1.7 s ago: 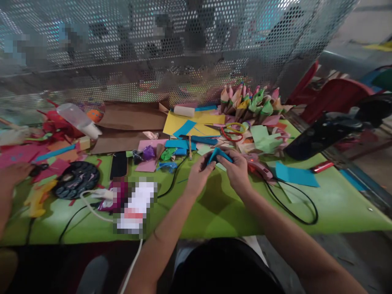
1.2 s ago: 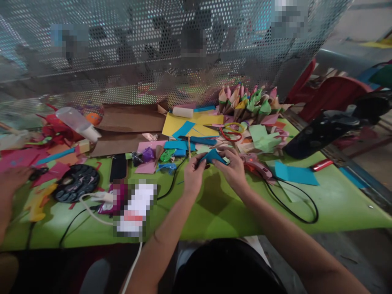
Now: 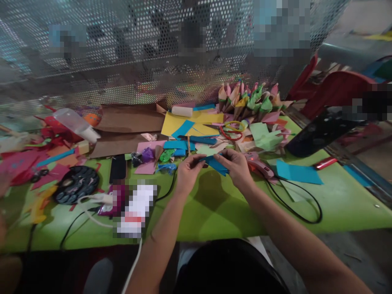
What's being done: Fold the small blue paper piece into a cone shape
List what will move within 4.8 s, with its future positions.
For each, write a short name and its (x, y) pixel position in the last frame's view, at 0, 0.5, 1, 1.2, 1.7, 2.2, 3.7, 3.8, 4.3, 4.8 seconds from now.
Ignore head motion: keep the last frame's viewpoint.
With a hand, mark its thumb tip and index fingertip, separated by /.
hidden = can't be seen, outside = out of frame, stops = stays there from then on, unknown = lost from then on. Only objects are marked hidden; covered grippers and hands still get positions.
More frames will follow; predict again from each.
folded blue paper pieces: (216, 165) (215, 165) (214, 166) (214, 165) (215, 166) (207, 158) (214, 159) (213, 159) (214, 161) (215, 163)
left hand: (207, 161)/(206, 157) (206, 159)/(205, 156) (205, 158)/(204, 158) (205, 158)/(204, 158) (205, 161)/(205, 163) (197, 157)/(197, 164) (211, 165)/(209, 173) stops

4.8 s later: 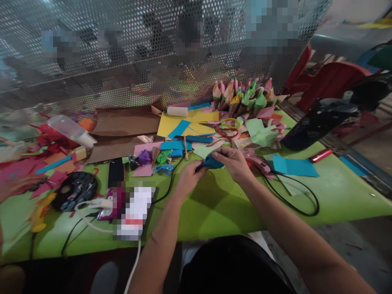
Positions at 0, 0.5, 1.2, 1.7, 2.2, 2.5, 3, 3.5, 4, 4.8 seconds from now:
folded blue paper pieces: (211, 162) (211, 161) (211, 162) (211, 161) (210, 161) (206, 157) (206, 157) (202, 155) (205, 157) (211, 162)
left hand: (207, 167)/(207, 172) (206, 167)/(207, 172) (209, 167)/(207, 172) (208, 167)/(208, 171) (208, 167)/(207, 171) (206, 164)/(206, 167) (207, 164)/(206, 167) (204, 161)/(204, 164) (207, 164)/(206, 167) (207, 167)/(208, 171)

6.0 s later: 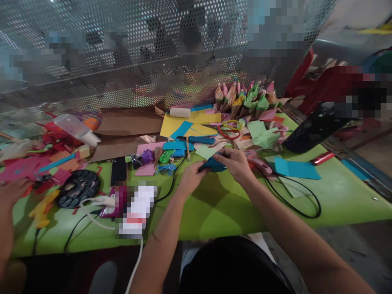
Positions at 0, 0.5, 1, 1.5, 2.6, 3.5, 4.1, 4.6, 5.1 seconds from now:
left hand: (209, 169)/(213, 167) (209, 169)/(211, 171) (209, 169)/(213, 169) (210, 169)/(212, 171) (208, 167)/(210, 168) (206, 163)/(204, 166) (207, 165)/(206, 168) (208, 167)/(208, 168) (207, 161)/(204, 166)
right hand: (211, 156)/(215, 160) (211, 155)/(218, 159) (211, 155)/(218, 159) (212, 155)/(215, 158) (206, 162)/(211, 162) (207, 163)/(209, 158) (208, 159)/(211, 160) (210, 156)/(212, 158) (208, 161)/(209, 152)

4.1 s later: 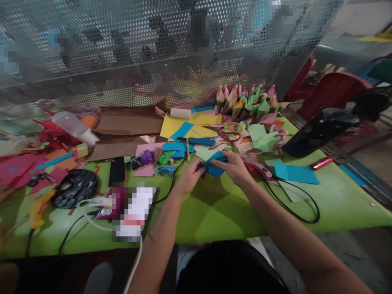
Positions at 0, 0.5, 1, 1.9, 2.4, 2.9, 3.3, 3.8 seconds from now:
left hand: (207, 168)/(206, 170) (209, 169)/(209, 170) (207, 164)/(204, 168) (201, 161)/(201, 160) (204, 165)/(208, 164) (205, 162)/(206, 166) (210, 164)/(209, 165) (211, 165)/(211, 167)
right hand: (209, 162)/(211, 163) (210, 158)/(212, 160) (209, 164)/(209, 154) (214, 158)/(219, 158) (212, 159)/(217, 161) (211, 161)/(213, 159) (210, 162)/(214, 165) (212, 162)/(212, 162)

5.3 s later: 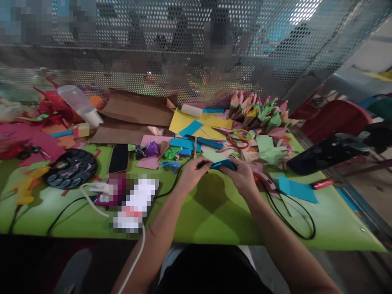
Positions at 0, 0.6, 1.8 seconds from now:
folded blue paper pieces: (224, 165) (206, 183) (206, 183)
left hand: (214, 164)/(213, 166) (195, 157)/(196, 160) (204, 156)/(198, 160)
right hand: (219, 167)/(223, 169) (216, 167)/(219, 168) (262, 175)/(264, 172)

